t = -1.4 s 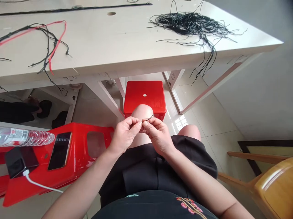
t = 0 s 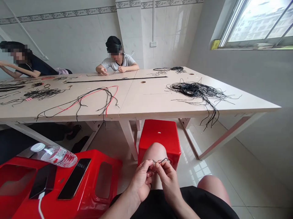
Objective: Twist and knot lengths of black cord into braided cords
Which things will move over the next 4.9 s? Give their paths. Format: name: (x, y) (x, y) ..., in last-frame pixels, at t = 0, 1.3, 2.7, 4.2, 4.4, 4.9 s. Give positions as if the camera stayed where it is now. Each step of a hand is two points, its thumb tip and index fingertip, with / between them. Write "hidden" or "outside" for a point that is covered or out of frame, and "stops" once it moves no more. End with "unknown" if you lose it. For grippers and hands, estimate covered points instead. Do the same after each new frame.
thin black cord: (158, 162) (158, 159) (162, 155) (156, 159) (158, 159) (160, 154)
left hand: (153, 161)/(150, 167) (154, 163)/(153, 166) (159, 157)/(154, 165) (155, 160)/(155, 166) (156, 157)/(158, 158) (163, 156)/(164, 159)
right hand: (156, 163)/(155, 166) (158, 163)/(160, 161) (163, 165)/(162, 168) (155, 168)/(153, 173) (164, 158)/(165, 163) (163, 158)/(161, 164)

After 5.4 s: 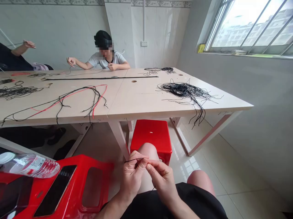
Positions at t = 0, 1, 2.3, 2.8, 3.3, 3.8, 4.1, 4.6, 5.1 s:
thin black cord: (140, 159) (150, 157) (154, 177) (151, 176) (143, 173) (149, 163) (150, 161) (151, 159) (149, 157)
left hand: (147, 158)/(150, 162) (152, 165)/(150, 161) (147, 177)/(143, 182) (142, 175)/(139, 179) (143, 173)/(140, 177) (146, 163)/(145, 166) (147, 161)/(146, 163) (148, 158)/(147, 160) (147, 156)/(145, 159)
right hand: (146, 165)/(142, 162) (153, 163)/(151, 168) (166, 175)/(168, 179) (172, 175)/(172, 176) (144, 166)/(149, 151) (152, 150)/(158, 140) (155, 144)/(160, 134) (154, 141)/(159, 131) (150, 140)/(155, 134)

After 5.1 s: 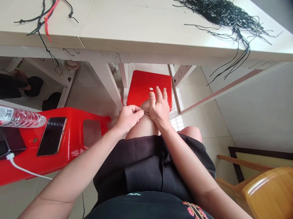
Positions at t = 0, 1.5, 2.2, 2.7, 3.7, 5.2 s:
thin black cord: (146, 113) (146, 114) (145, 115) (144, 115) (142, 115) (140, 115)
left hand: (144, 112)/(142, 115) (143, 114)/(141, 116) (140, 116)/(140, 117) (139, 116)/(140, 117) (135, 115)/(137, 107) (134, 114)/(136, 107)
right hand: (150, 93)/(155, 88) (151, 92)/(151, 106) (150, 92)/(150, 105) stops

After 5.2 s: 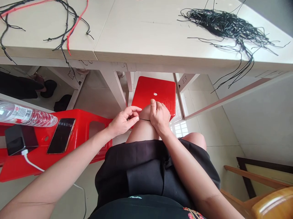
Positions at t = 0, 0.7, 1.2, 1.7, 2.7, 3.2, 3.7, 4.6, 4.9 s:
thin black cord: (144, 120) (144, 120) (145, 120) (145, 119) (147, 120) (151, 122) (153, 124) (148, 139) (145, 152)
left hand: (139, 118)/(141, 112) (137, 119)/(140, 114) (138, 117)/(141, 114) (139, 120)/(139, 121) (145, 125)/(146, 117) (148, 120)/(146, 126) (152, 124)/(150, 127) (145, 138)/(142, 142) (140, 150)/(137, 155)
right hand: (152, 100)/(152, 109) (152, 100)/(151, 110) (153, 100)/(152, 110) (153, 100)/(152, 110) (154, 100)/(151, 109) (154, 100)/(150, 109) (155, 125)/(156, 113) (150, 137)/(150, 139) (151, 154)/(151, 156)

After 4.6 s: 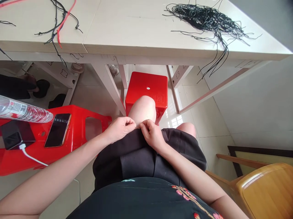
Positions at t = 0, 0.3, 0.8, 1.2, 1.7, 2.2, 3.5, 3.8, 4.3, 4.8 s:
thin black cord: (138, 126) (136, 139) (138, 131) (138, 127) (141, 123) (143, 123) (141, 123) (136, 117) (142, 113) (143, 110)
left hand: (136, 125)/(133, 129) (131, 136)/(129, 140) (134, 129)/(130, 134) (135, 127)/(131, 132) (133, 123)/(130, 127) (134, 123)/(131, 127) (135, 123)/(131, 128) (137, 120)/(134, 124) (140, 115)/(139, 115) (139, 111)/(139, 112)
right hand: (140, 125)/(141, 126) (143, 140)/(142, 143) (145, 131)/(146, 132) (143, 126)/(149, 129) (151, 119)/(155, 124) (153, 119)/(151, 117) (146, 127)/(146, 123) (137, 110)/(144, 99) (146, 98)/(153, 88) (145, 94)/(153, 83)

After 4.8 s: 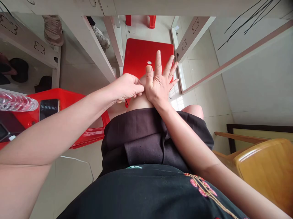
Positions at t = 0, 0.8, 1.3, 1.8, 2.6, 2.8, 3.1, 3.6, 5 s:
thin black cord: (144, 90) (145, 86) (145, 84) (145, 83) (142, 83) (140, 83) (137, 84) (134, 83) (134, 84)
right hand: (147, 67)/(158, 51) (147, 59)/(147, 70) (147, 57)/(147, 75) (148, 54)/(147, 74) (146, 57)/(147, 77) (146, 58)/(147, 77) (146, 58)/(146, 77) (145, 59)/(145, 78) (143, 60)/(145, 78)

